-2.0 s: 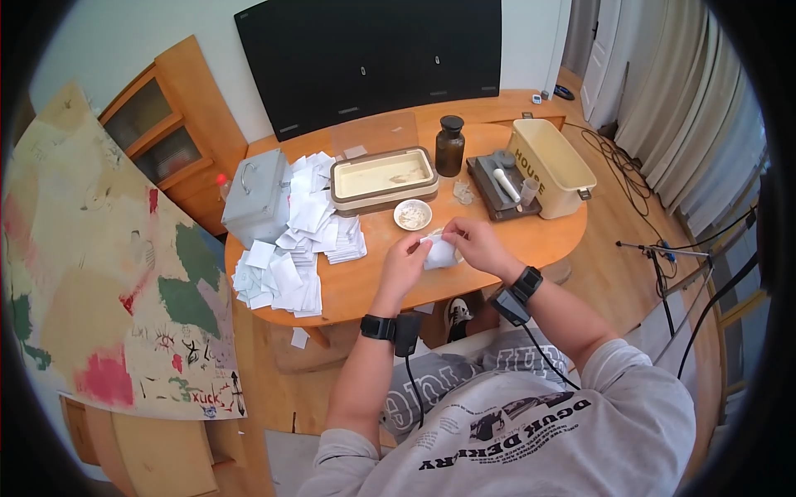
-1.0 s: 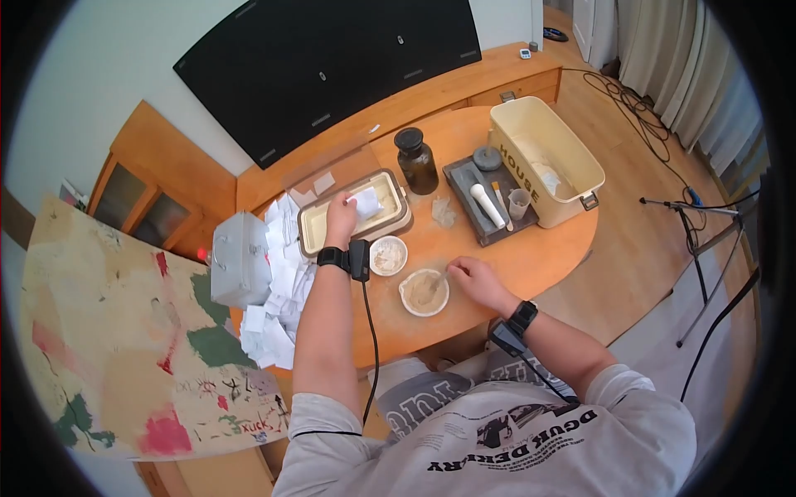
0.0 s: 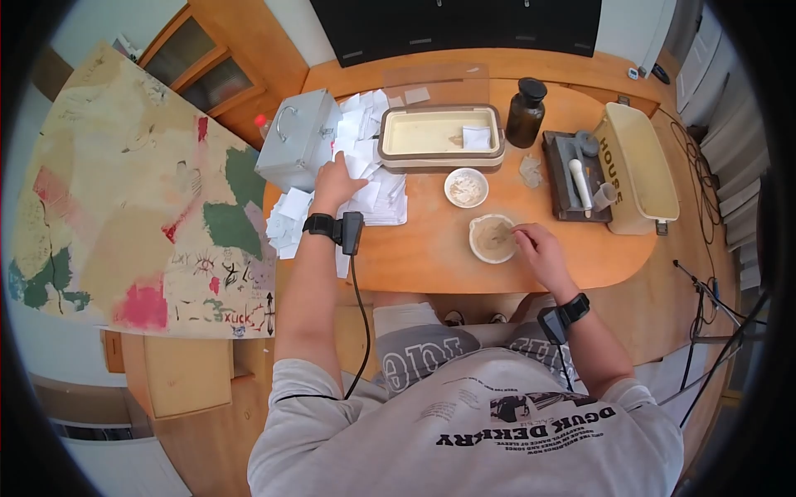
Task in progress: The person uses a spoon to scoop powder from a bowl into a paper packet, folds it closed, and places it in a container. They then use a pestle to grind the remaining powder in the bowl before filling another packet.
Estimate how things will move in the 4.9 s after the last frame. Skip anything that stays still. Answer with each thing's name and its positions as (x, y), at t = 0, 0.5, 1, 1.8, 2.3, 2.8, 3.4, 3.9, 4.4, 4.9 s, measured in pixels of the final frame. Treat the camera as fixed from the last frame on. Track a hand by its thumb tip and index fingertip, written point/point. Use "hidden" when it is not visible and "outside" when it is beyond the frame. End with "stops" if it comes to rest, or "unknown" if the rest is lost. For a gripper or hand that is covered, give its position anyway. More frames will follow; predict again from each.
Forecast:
white paper packet: (352, 163) (402, 182) (442, 242) (464, 240) (463, 235) (456, 236) (475, 238) (450, 232) (463, 236) (475, 237)
thin metal spoon: (505, 235) (512, 236) (511, 227) (516, 227) (517, 224) (509, 236) (509, 224) (516, 233) (510, 236) (518, 223)
left hand: (364, 183)/(340, 155) (402, 204)/(386, 166) (440, 261)/(433, 226) (459, 261)/(455, 222) (461, 255)/(455, 217) (457, 257)/(451, 220) (470, 258)/(469, 221) (455, 250)/(443, 217) (466, 256)/(457, 221) (470, 255)/(466, 222)
right hand: (518, 235)/(516, 231) (524, 230)/(522, 230) (525, 224)/(525, 219) (538, 216)/(529, 221) (531, 225)/(530, 222) (520, 227)/(513, 231) (531, 216)/(524, 217) (532, 223)/(532, 221) (526, 226)/(518, 232) (537, 209)/(530, 213)

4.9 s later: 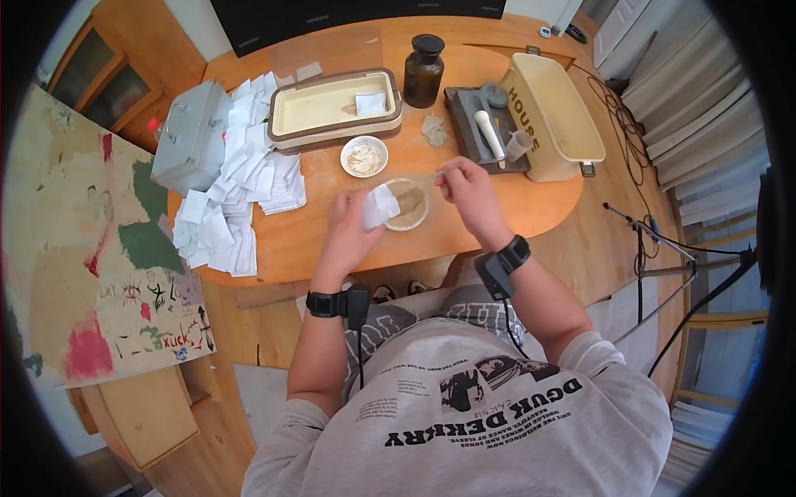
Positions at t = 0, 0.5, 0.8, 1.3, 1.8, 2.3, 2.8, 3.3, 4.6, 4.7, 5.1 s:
white paper packet: (379, 206) (352, 202) (354, 205) (374, 206) (371, 206) (355, 206) (355, 209) (356, 211) (378, 204) (383, 203) (367, 203)
thin metal spoon: (423, 183) (420, 187) (418, 199) (427, 193) (417, 191) (401, 205) (395, 201) (405, 183) (424, 177) (418, 178) (423, 182)
left hand: (378, 227)/(367, 192) (365, 218)/(343, 190) (367, 223)/(344, 194) (376, 226)/(362, 192) (376, 224)/(360, 191) (363, 225)/(342, 194) (362, 228)/(343, 197) (362, 230)/(345, 199) (379, 223)/(367, 190) (382, 223)/(371, 189) (372, 220)/(354, 188)
right hand: (443, 166)/(436, 172) (439, 181)/(437, 178) (429, 189)/(425, 192) (451, 178)/(442, 182) (436, 189)/(433, 187) (409, 203)/(411, 201) (406, 198)/(406, 195) (422, 186)/(417, 183) (452, 160)/(445, 169) (444, 162)/(435, 171) (443, 174)/(439, 174)

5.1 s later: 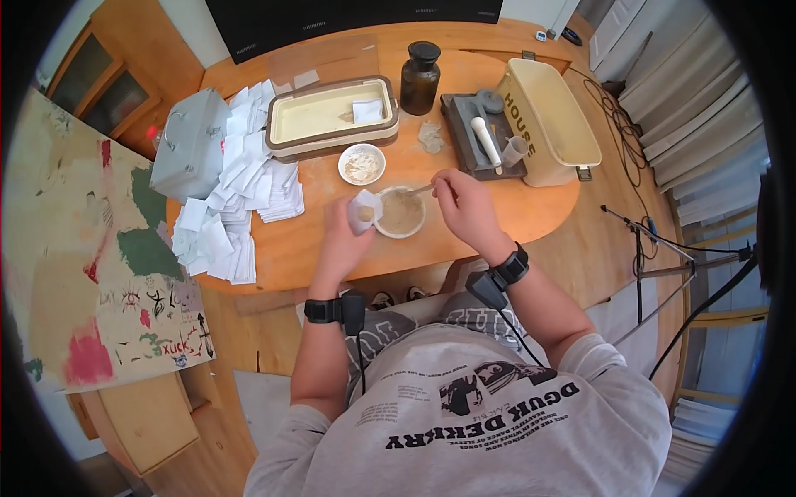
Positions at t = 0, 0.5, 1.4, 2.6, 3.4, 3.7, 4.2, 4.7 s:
thin metal spoon: (420, 190) (412, 206) (414, 189) (417, 184) (399, 220) (411, 221) (412, 218) (419, 208)
right hand: (439, 182)/(436, 181) (423, 195)/(416, 201) (433, 186)/(430, 183) (443, 170)/(436, 176) (410, 220)/(406, 216) (428, 221)/(421, 215) (428, 218)/(420, 214) (426, 197)/(425, 203)

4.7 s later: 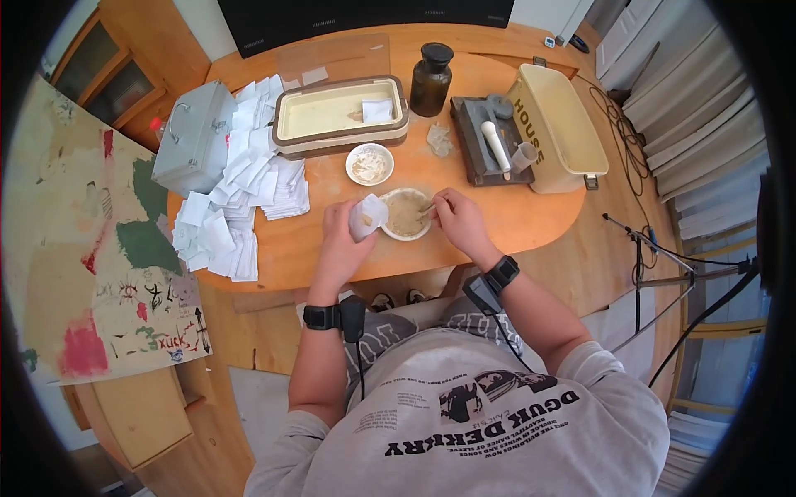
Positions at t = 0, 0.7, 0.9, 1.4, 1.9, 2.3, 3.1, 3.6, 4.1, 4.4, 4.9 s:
white paper packet: (367, 216) (384, 212) (385, 214) (358, 208) (376, 213) (391, 212) (371, 211) (385, 211) (376, 212) stops
thin metal spoon: (427, 211) (426, 193) (415, 201) (425, 205) (432, 201) (407, 202) (421, 209) (423, 192) (428, 207) (427, 212) (433, 204)
left hand: (371, 235)/(357, 202) (384, 230)/(374, 198) (386, 230)/(374, 199) (372, 224)/(354, 197) (375, 229)/(364, 199) (391, 229)/(378, 197) (381, 227)/(362, 198) (387, 228)/(373, 196) (396, 223)/(370, 199) (394, 218)/(366, 197) (382, 220)/(364, 196)
right hand: (435, 200)/(433, 206) (452, 176)/(443, 182) (429, 200)/(426, 198) (436, 196)/(433, 199) (453, 186)/(445, 193) (430, 198)/(424, 197) (433, 199)/(426, 205) (453, 179)/(444, 183) (446, 200)/(443, 199) (444, 204)/(442, 204) (450, 199)/(443, 198)

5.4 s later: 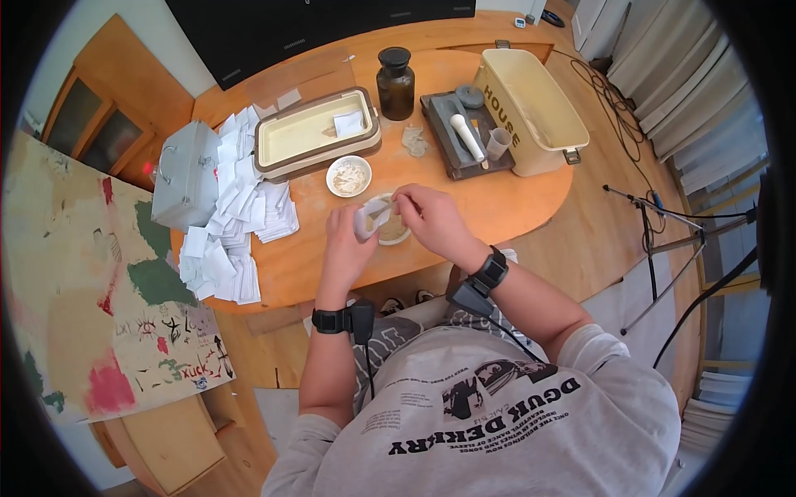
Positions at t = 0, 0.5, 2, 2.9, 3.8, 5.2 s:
white paper packet: (371, 219) (377, 221) (333, 223) (379, 226) (303, 124) (317, 132)
thin metal spoon: (383, 209) (389, 212) (414, 210) (414, 210) (414, 210) (397, 212)
left hand: (375, 233)/(361, 208) (380, 234)/(365, 208) (359, 222)/(333, 210) (382, 222)/(384, 211) (296, 113)/(293, 115) (231, 207)/(226, 178)
right hand: (400, 199)/(396, 198) (405, 199)/(394, 206) (422, 202)/(428, 191) (392, 218)/(381, 209) (447, 197)/(443, 191) (407, 203)/(403, 199)

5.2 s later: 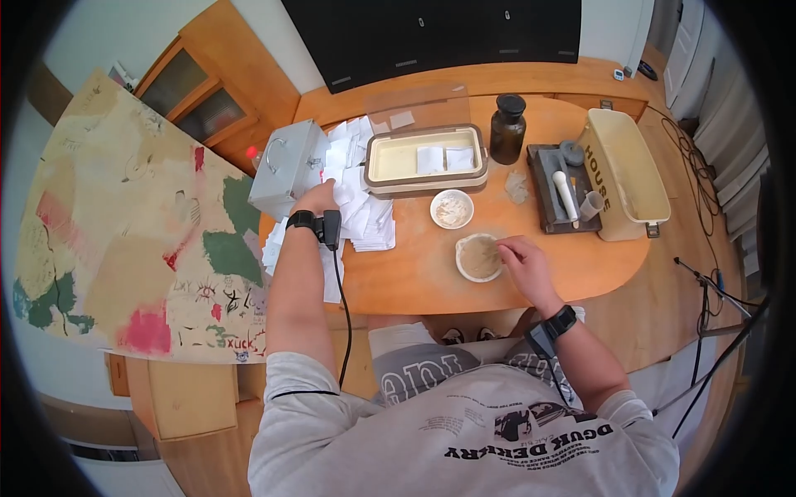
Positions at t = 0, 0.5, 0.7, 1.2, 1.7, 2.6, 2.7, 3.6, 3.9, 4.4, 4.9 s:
white paper packet: hidden (354, 189) (408, 232) (437, 262) (440, 265) (451, 258) (454, 257) (448, 256) (452, 255) (466, 257) (448, 256)
thin metal spoon: (491, 253) (496, 245) (490, 241) (490, 249) (497, 253) (504, 247) (505, 243) (495, 251) (495, 251) (477, 253) (496, 258)
left hand: (332, 210)/(331, 182) (354, 210)/(344, 177) (405, 251)/(399, 218) (432, 281)/(429, 249) (434, 284)/(433, 253) (443, 275)/(442, 244) (446, 275)/(444, 243) (445, 274)/(439, 244) (448, 274)/(443, 243) (460, 275)/(457, 243) (447, 272)/(439, 242)
right hand: (503, 248)/(500, 243) (511, 249)/(509, 245) (504, 244)/(501, 238) (500, 251)/(496, 245) (509, 248)/(507, 247) (525, 236)/(515, 241) (528, 231)/(517, 235) (506, 244)/(500, 248) (518, 241)/(509, 245) (493, 255)/(489, 250) (507, 251)/(502, 254)

